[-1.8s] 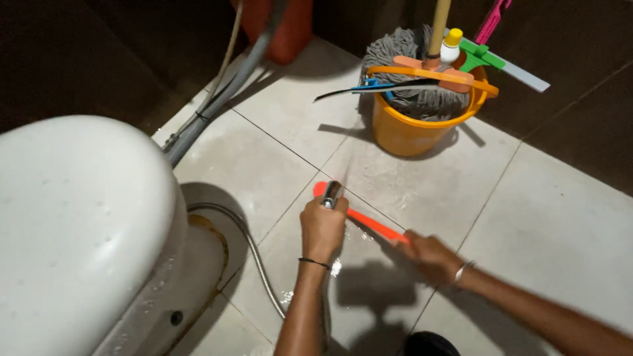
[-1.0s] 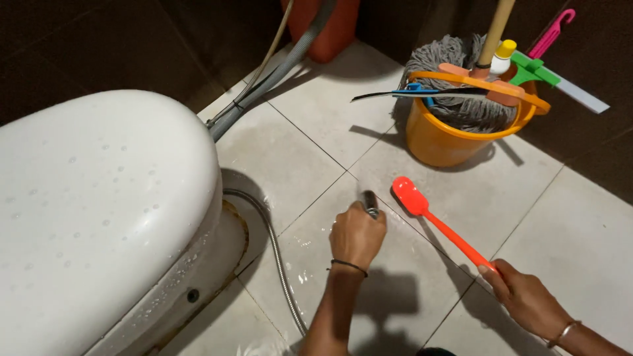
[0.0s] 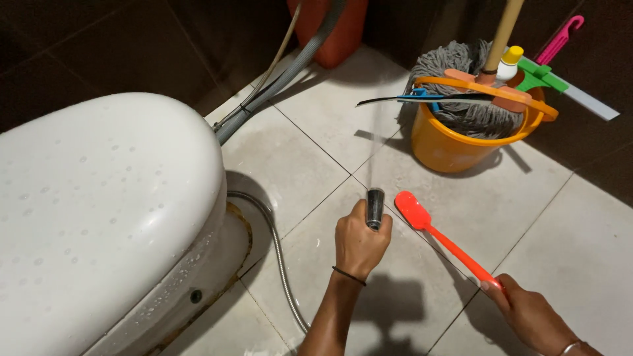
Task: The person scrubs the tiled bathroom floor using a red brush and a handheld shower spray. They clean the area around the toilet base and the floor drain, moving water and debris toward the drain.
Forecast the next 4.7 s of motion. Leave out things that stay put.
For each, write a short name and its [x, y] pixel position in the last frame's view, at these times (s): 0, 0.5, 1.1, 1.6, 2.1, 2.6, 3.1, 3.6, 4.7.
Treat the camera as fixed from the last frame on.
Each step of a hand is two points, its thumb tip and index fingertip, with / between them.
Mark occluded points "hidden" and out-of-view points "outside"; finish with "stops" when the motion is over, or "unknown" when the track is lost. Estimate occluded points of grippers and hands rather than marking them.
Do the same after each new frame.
red long-handled scrub brush: [451, 247] [386, 173] [428, 176] [336, 235] [343, 239] [420, 193] [342, 314] [386, 191] [323, 162]
chrome handheld shower spray with hose: [375, 210] [351, 210] [327, 199] [296, 221] [277, 228] [279, 225] [279, 224] [347, 204] [303, 207]
left hand: [382, 217]/[372, 222] [360, 218]/[352, 226] [335, 208]/[326, 213] [302, 227]/[298, 237] [284, 237]/[279, 246] [289, 233]/[290, 246] [288, 230]/[286, 247] [355, 209]/[356, 217] [316, 201]/[319, 205]
right hand: [489, 288]/[495, 299] [411, 205]/[420, 205] [451, 205]/[468, 215] [370, 256]/[385, 255] [377, 270]/[385, 274] [444, 223]/[456, 241] [382, 342]/[386, 341] [412, 205]/[434, 213] [352, 185]/[347, 174]

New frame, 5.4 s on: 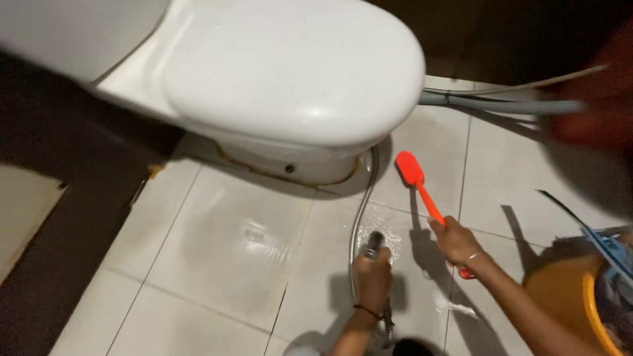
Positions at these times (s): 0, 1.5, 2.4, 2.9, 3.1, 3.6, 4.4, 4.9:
red long-handled scrub brush: [429, 203] [206, 238] [188, 325] outside outside outside outside [249, 304]
chrome handheld shower spray with hose: [373, 246] outside outside outside outside outside outside outside
left hand: [383, 253]/[387, 253] outside/[224, 355] outside outside outside outside outside outside
right hand: [432, 220]/[437, 234] [217, 248]/[228, 252] [212, 333]/[227, 325] outside outside outside outside [286, 290]/[292, 278]

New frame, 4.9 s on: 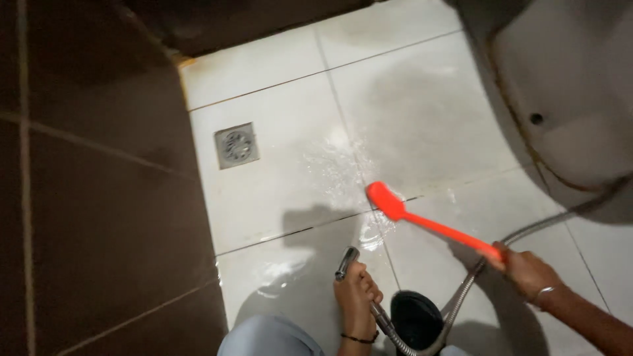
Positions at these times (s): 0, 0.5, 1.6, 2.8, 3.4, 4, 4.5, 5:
red long-handled scrub brush: [438, 228] [431, 245] [594, 274] [618, 300] [577, 286] [574, 294] outside [513, 265]
chrome handheld shower spray with hose: [346, 264] [365, 187] [504, 257] [533, 294] [554, 304] [553, 304] [544, 302] [519, 270]
left hand: [359, 266]/[361, 278] [379, 200]/[378, 208] [509, 271]/[493, 271] [529, 304]/[517, 303] [553, 316]/[542, 317] [553, 317]/[538, 316] [543, 314]/[523, 314] [525, 285]/[510, 280]
right hand: [491, 260]/[493, 258] [463, 282]/[459, 284] [602, 315]/[610, 335] outside [586, 326]/[583, 345] [572, 335]/[560, 346] outside [546, 316]/[537, 329]

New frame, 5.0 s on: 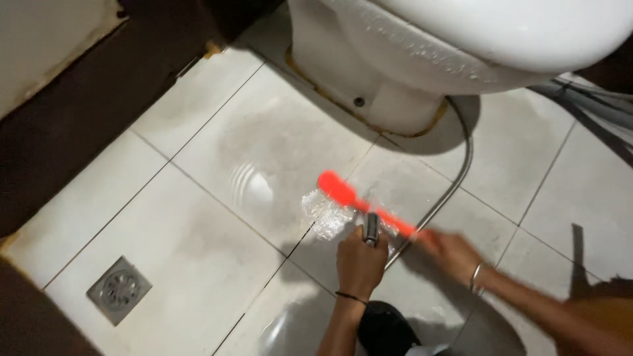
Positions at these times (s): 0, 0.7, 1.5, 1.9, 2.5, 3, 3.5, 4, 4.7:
red long-handled scrub brush: [381, 215] [287, 248] [297, 192] [391, 140] [313, 93] [279, 49] [264, 31] [178, 114] [168, 76]
chrome handheld shower spray with hose: [371, 229] [304, 232] [312, 239] [333, 219] [300, 200] [280, 198] [266, 217] [237, 227] [235, 246]
left hand: [381, 239]/[371, 242] [313, 237]/[312, 245] [323, 243]/[322, 248] [342, 226]/[335, 238] [308, 203]/[308, 212] [292, 200]/[291, 201] [276, 218]/[278, 215] [248, 223]/[247, 221] [247, 245]/[247, 242]
right hand: [422, 238]/[425, 251] [341, 267]/[347, 269] [331, 219]/[344, 215] [422, 165]/[430, 174] [323, 110]/[338, 119] [293, 67]/[307, 78] [279, 47]/[292, 51] [196, 123]/[216, 129] [190, 86]/[206, 94]

